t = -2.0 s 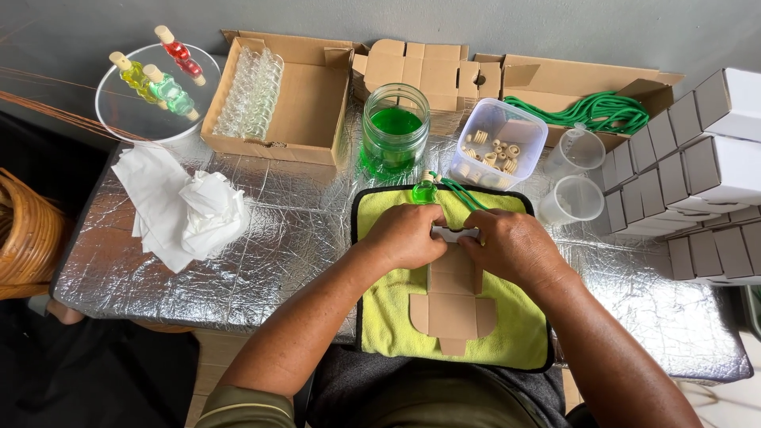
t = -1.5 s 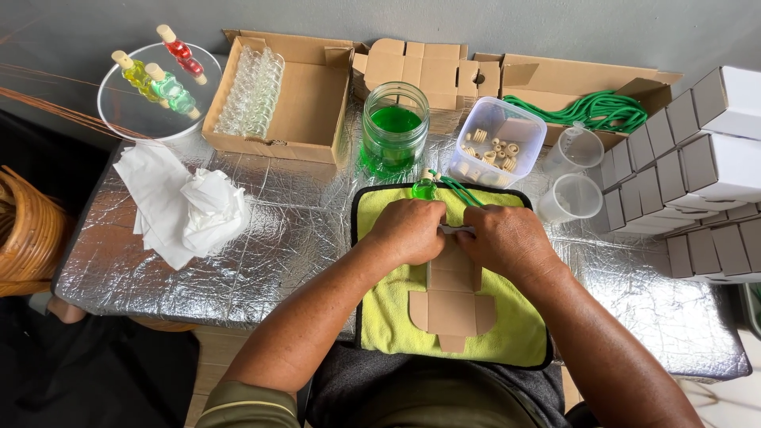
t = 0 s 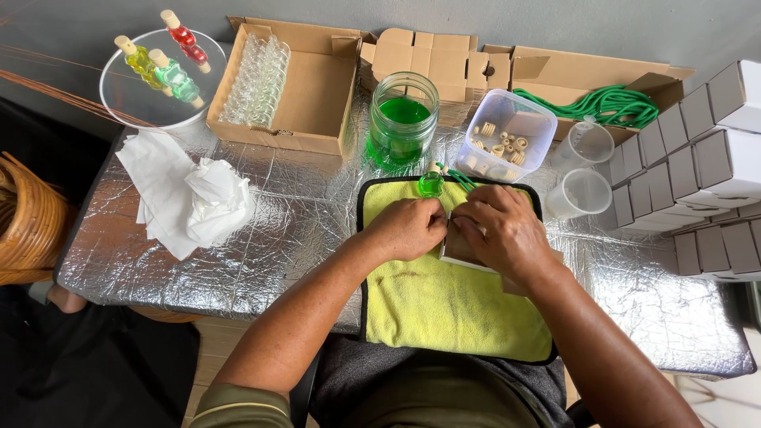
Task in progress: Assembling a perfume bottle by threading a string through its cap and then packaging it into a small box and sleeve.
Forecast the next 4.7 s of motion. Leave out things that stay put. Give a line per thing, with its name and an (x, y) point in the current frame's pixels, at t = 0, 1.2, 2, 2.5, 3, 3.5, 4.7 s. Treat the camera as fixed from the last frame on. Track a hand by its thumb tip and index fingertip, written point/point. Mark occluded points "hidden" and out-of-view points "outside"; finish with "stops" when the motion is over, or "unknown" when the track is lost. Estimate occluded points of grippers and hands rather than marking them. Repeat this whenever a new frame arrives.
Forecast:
left hand: (449, 222)/(437, 228) (441, 225)/(436, 230) (448, 240)/(438, 253) (460, 285)/(467, 199) (459, 270)/(470, 203) (459, 269)/(467, 207) (457, 272)/(465, 212)
right hand: (458, 220)/(457, 213) (459, 229)/(453, 230) (453, 243)/(444, 236) (507, 232)/(503, 211) (510, 236)/(498, 216) (506, 249)/(493, 226) (492, 260)/(498, 250)

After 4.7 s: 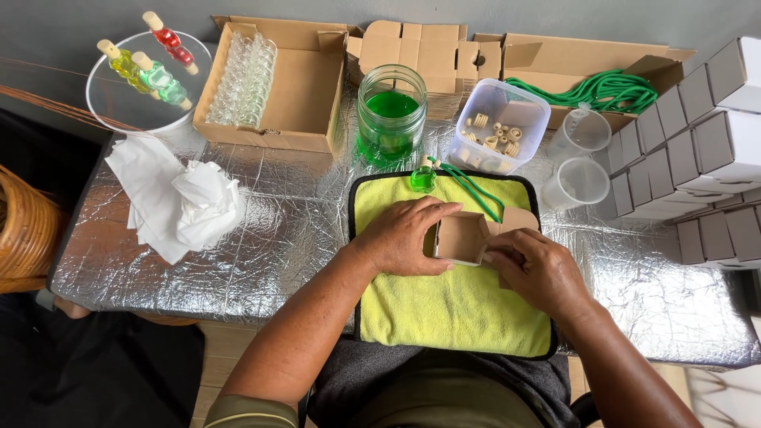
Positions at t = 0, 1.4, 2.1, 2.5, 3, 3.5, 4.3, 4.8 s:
small folding cardboard box, white outside: (466, 237) (450, 257) (455, 262) (457, 262) (460, 274) (460, 282) (455, 276) (452, 246)
small green perfume bottle with wooden cap and cord: (422, 180) (422, 180) (426, 174) (430, 176) (436, 182) (461, 215) (471, 245) (472, 251)
left hand: (448, 268)/(455, 207) (467, 313)/(439, 250) (427, 174)/(420, 148) (438, 185)/(422, 177) (442, 192)/(437, 155) (474, 228)/(468, 190) (474, 311)/(447, 223) (454, 286)/(452, 220)
right hand: (486, 255)/(492, 245) (443, 275)/(438, 256) (479, 251)/(460, 244) (481, 251)/(463, 247) (478, 253)/(469, 241) (492, 217)/(478, 195) (474, 265)/(481, 228) (484, 270)/(481, 235)

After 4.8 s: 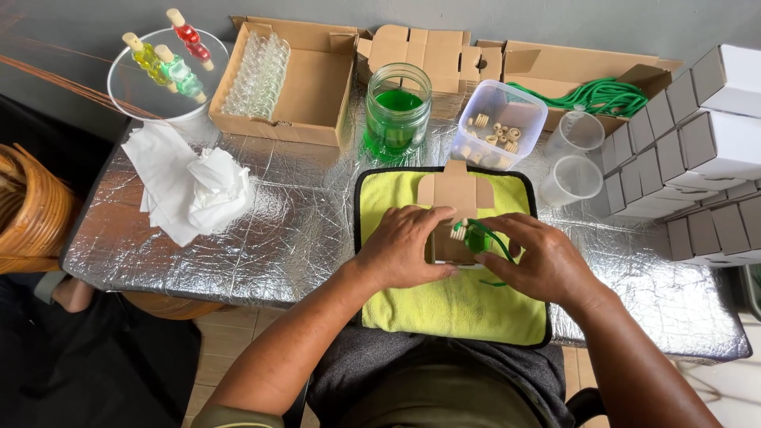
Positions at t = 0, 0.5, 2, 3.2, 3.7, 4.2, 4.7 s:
left hand: (455, 270)/(455, 208) (458, 269)/(454, 222) (464, 278)/(459, 232) (456, 251)/(460, 248) (441, 246)/(447, 235) (426, 239)/(425, 234) (435, 241)/(435, 239)
right hand: (484, 256)/(482, 222) (472, 248)/(468, 222) (512, 265)/(489, 247) (483, 259)/(474, 239) (481, 261)/(476, 251) (472, 254)/(476, 233) (470, 268)/(467, 255)

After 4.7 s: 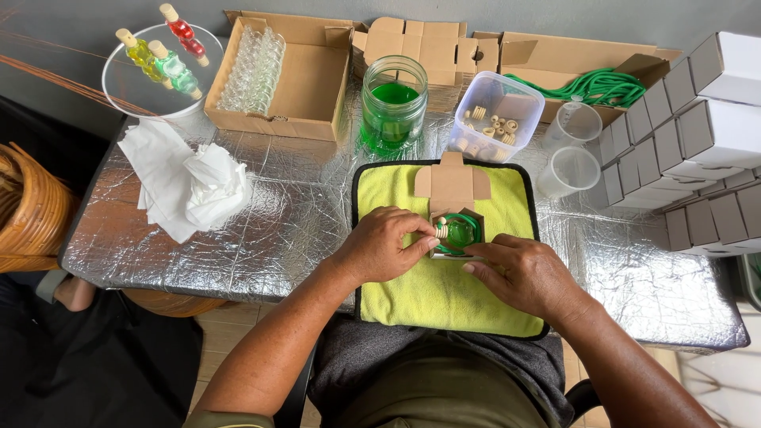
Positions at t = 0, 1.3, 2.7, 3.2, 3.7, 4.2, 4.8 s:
left hand: (433, 236)/(433, 234) (445, 244)/(453, 243) (442, 267)/(430, 247) (455, 268)/(440, 206) (458, 278)/(452, 226) (460, 280)/(450, 224) (423, 196)/(424, 192)
right hand: (469, 263)/(465, 250) (471, 265)/(467, 249) (467, 268)/(474, 206) (469, 270)/(474, 205) (472, 283)/(470, 224) (470, 281)/(462, 221) (455, 262)/(462, 217)

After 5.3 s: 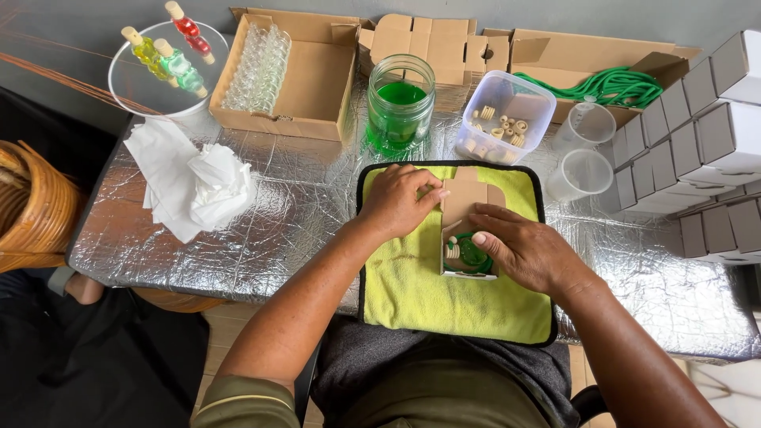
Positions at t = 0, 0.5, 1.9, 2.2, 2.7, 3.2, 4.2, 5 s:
small folding cardboard box, white outside: (468, 234) (470, 233) (469, 239) (469, 239) (466, 226) (459, 205) stops
small green perfume bottle with wooden cap and cord: (468, 252) (468, 252) (468, 252) (468, 252) (466, 240) (460, 213) (461, 217) (463, 210)
left hand: (440, 191)/(439, 189) (451, 191)/(443, 178) (449, 195)/(445, 182) (447, 196)/(442, 181) (451, 193)/(453, 166) (440, 182)/(442, 152) (451, 253)/(443, 200) (449, 241)/(436, 149)
right hand: (475, 233)/(462, 220) (506, 220)/(504, 199) (488, 206)/(473, 182) (489, 208)/(475, 182) (487, 209)/(480, 172) (480, 189)/(479, 148) (477, 250)/(472, 189) (473, 240)/(479, 193)

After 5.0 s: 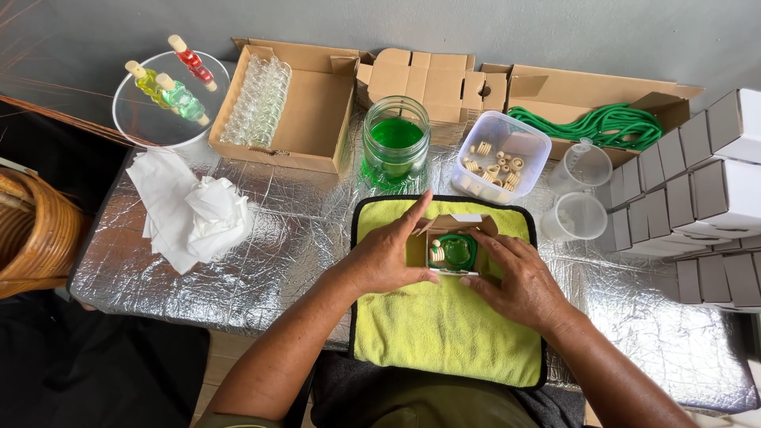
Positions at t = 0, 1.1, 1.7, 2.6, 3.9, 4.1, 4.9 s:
left hand: (438, 283)/(428, 192) (442, 273)/(422, 226) (445, 273)/(429, 231) (444, 262)/(437, 207) (445, 254)/(442, 215) (446, 256)/(442, 216) (444, 247)/(442, 213)
right hand: (464, 280)/(471, 232) (484, 239)/(486, 211) (488, 235)/(486, 208) (490, 235)/(480, 220) (470, 259)/(466, 242) stops

